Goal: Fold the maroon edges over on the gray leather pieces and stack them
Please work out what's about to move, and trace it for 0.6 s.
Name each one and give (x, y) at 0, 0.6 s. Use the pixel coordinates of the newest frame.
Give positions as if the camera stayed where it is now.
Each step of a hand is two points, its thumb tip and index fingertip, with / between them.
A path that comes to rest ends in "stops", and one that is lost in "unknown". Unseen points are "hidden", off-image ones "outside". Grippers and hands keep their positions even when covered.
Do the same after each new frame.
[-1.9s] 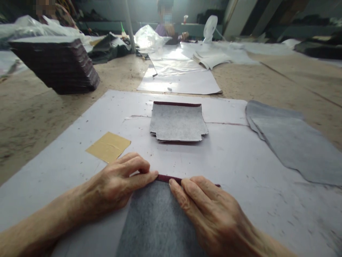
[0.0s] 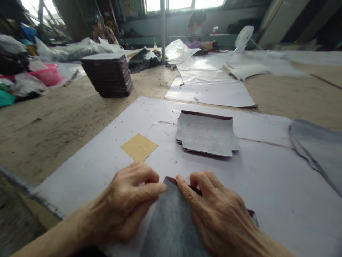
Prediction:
left hand: (149, 191)/(168, 187) (149, 209)/(168, 196)
right hand: (197, 196)/(178, 177) (193, 196)/(169, 174)

